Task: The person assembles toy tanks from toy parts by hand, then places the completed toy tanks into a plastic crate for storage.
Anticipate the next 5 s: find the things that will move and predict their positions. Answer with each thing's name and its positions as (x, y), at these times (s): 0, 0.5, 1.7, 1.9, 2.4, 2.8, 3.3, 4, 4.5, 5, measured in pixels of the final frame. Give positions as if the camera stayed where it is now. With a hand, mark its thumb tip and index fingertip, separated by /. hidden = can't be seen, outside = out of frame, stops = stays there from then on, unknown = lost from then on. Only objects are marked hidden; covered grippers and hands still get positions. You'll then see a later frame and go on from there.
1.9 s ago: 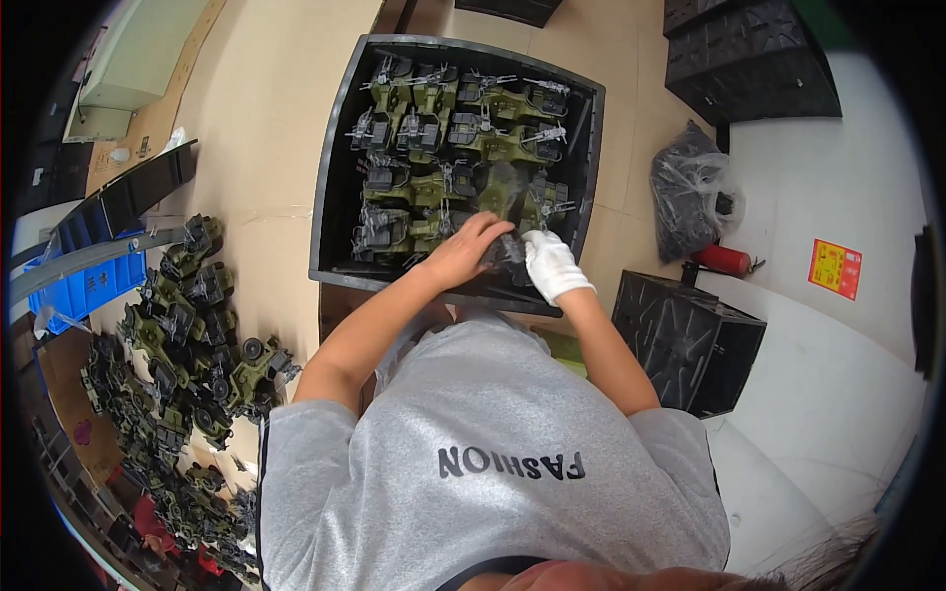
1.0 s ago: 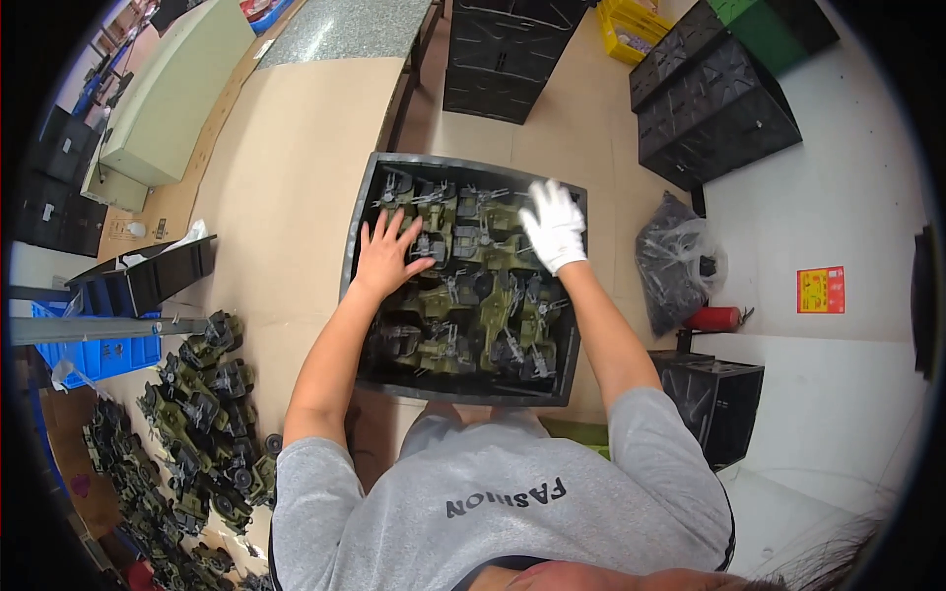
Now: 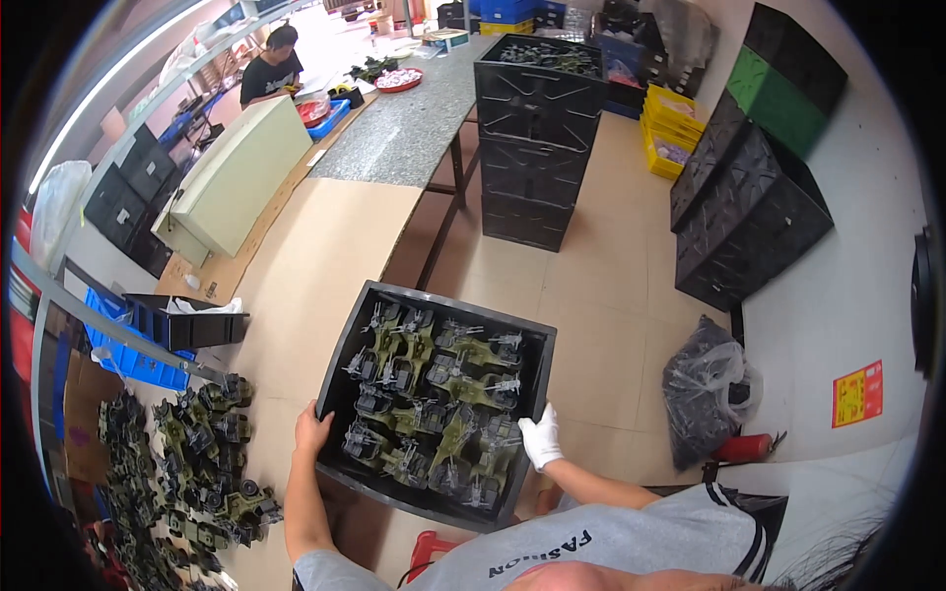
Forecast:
black plastic crate: (436, 400) (490, 312) (575, 30) (564, 40) (566, 43) (568, 18) (560, 26) stops
black plastic crate: (772, 207) (772, 207) (772, 207) (772, 207) (772, 207) (772, 207) (772, 207) (790, 207) (805, 196) (752, 184)
left hand: (329, 413)/(313, 400) (331, 352)/(314, 343) outside outside outside outside outside (749, 131)/(738, 128) (790, 181)/(773, 167) (756, 186)/(726, 168)
right hand: (521, 419)/(540, 395) (604, 270)/(593, 249) outside outside (643, 3)/(638, 3) (754, 95)/(754, 101) (829, 236)/(827, 245) (810, 209)/(806, 218) (819, 229)/(815, 229) (798, 260)/(790, 248)

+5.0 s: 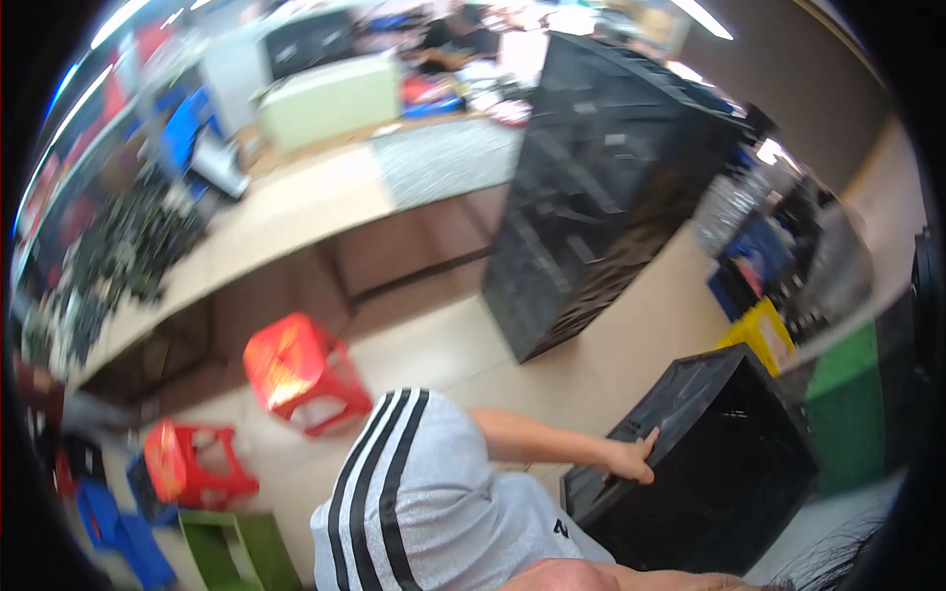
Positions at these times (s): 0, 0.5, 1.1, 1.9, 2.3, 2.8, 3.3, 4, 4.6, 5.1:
black plastic crate: (695, 473) (365, 363) (266, 332) (242, 314) stops
pair of green toy tanks: hidden hidden hidden (155, 228) (179, 225) (203, 242) (207, 247) (197, 257) (234, 355) (308, 375)
pair of green toy tanks: hidden hidden hidden hidden hidden (177, 225) (177, 225) (177, 227) (182, 220) (257, 300)
left hand: (648, 482)/(651, 426) (271, 428)/(259, 387) (204, 369)/(207, 356) (132, 237)/(135, 209) (128, 229)/(125, 219) (187, 264)/(188, 245) (140, 230)/(139, 223) (162, 229)/(166, 225) (165, 232)/(175, 220) (241, 312)/(253, 298)
right hand: outside/(627, 582) (397, 475)/(398, 465) (273, 383)/(276, 384) (161, 211)/(165, 212) (173, 223)/(181, 225) (207, 249)/(215, 256) (196, 246)/(216, 241) (190, 256)/(205, 255) (223, 332)/(244, 348) (285, 367)/(305, 355)

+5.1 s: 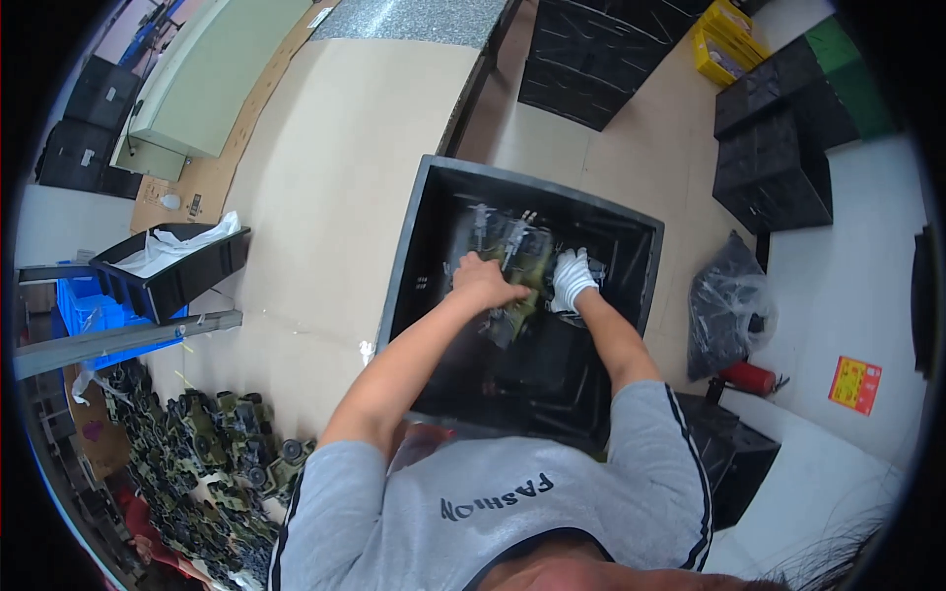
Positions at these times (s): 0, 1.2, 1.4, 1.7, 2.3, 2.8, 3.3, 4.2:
pair of green toy tanks: (573, 284) (553, 257) stops
pair of green toy tanks: (503, 266) hidden hidden hidden hidden hidden (494, 239) (494, 239)
green toy tank: (293, 461) (289, 452) (311, 435) (330, 394) (323, 414) (304, 404) (572, 351) (579, 330)
green toy tank: hidden (264, 460) (293, 473) (306, 442) (277, 398) (284, 429) (533, 355) (550, 326)
pair of green toy tanks: hidden (230, 433) (230, 433) (230, 433) (241, 418) (254, 394) (241, 428) (498, 319)
left hand: (524, 297)/(493, 270) (286, 473)/(293, 469) (311, 480)/(317, 471) (326, 456)/(332, 442) (249, 397)/(257, 392) (240, 344)/(253, 361) (235, 400)/(253, 405) (510, 348)/(475, 309)
right hand: (552, 300)/(552, 270) (297, 457)/(275, 428) (308, 451)/(303, 425) (320, 411)/(331, 381) (299, 426)/(309, 388) (283, 428)/(300, 392) (532, 344)/(560, 324) (536, 340)/(569, 342)

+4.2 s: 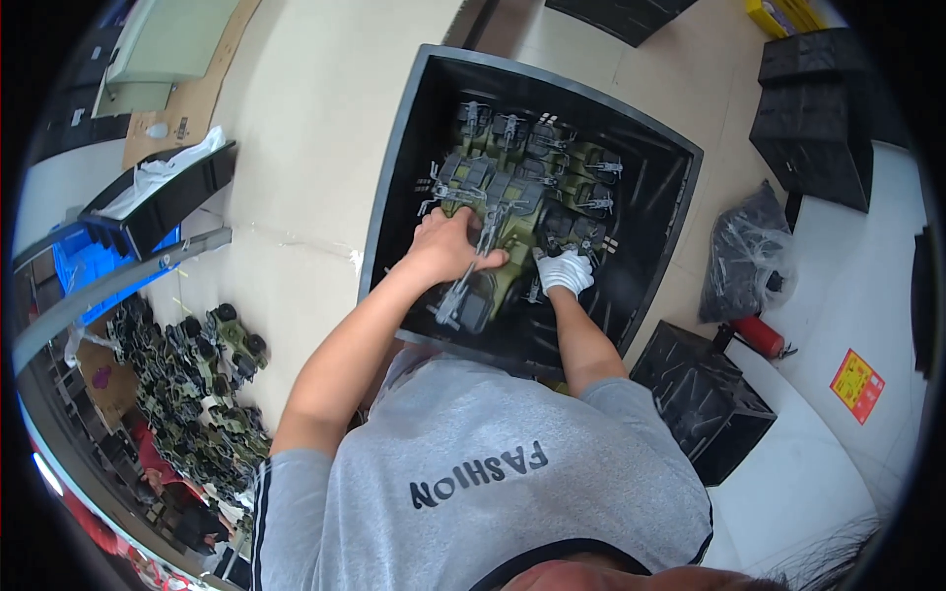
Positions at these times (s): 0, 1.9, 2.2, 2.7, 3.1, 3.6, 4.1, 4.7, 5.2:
green toy tank: hidden (214, 400) (214, 400) (214, 387) (233, 369) (217, 347) (210, 398) stops
green toy tank: hidden (216, 354) (245, 353) (251, 360) (234, 351) (268, 320) (262, 315) (255, 309) (255, 309)
green toy tank: (257, 450) (257, 450) (257, 450) (257, 450) (257, 450) (257, 450) (256, 428) stops
green toy tank: (231, 420) (231, 420) (231, 420) (231, 420) (231, 420) (231, 420) (231, 421) (259, 396) (269, 404)
left hand: (503, 266)/(465, 221) (228, 390)/(203, 399) (281, 392)/(254, 387) (256, 389)/(254, 385) (264, 378)/(234, 386) (264, 404)/(247, 403) (273, 434)/(266, 434) (269, 440)/(276, 426) (259, 437)/(259, 430)
right hand: (537, 253)/(573, 257) (195, 358)/(186, 334) (220, 351)/(206, 343) (232, 376)/(231, 362) (248, 365)/(253, 343) (240, 347)/(244, 312) (244, 426)/(222, 407) (268, 399)/(275, 406) (264, 417)/(262, 400)

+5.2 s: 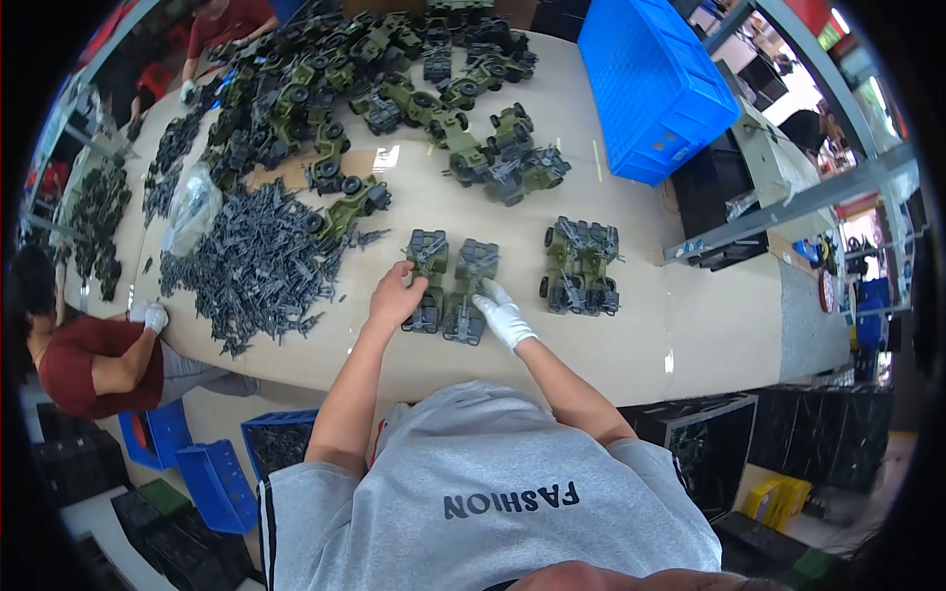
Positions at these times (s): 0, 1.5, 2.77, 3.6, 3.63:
green toy tank: (597, 267) (675, 351) (646, 501) hidden hidden
green toy tank: (565, 264) (662, 304) (624, 483) hidden hidden
green toy tank: (424, 279) (414, 240) (643, 421) (632, 450) (630, 449)
green toy tank: (471, 291) (406, 277) (639, 432) (644, 438) (642, 438)
left hand: (426, 279)/(406, 264) (432, 268)/(400, 251) (645, 447)/(650, 423) (636, 446)/(639, 442) (635, 447)/(638, 442)
right hand: (475, 296)/(480, 283) (672, 344)/(699, 338) (656, 478)/(653, 496) (649, 482)/(648, 496) (648, 482)/(648, 495)

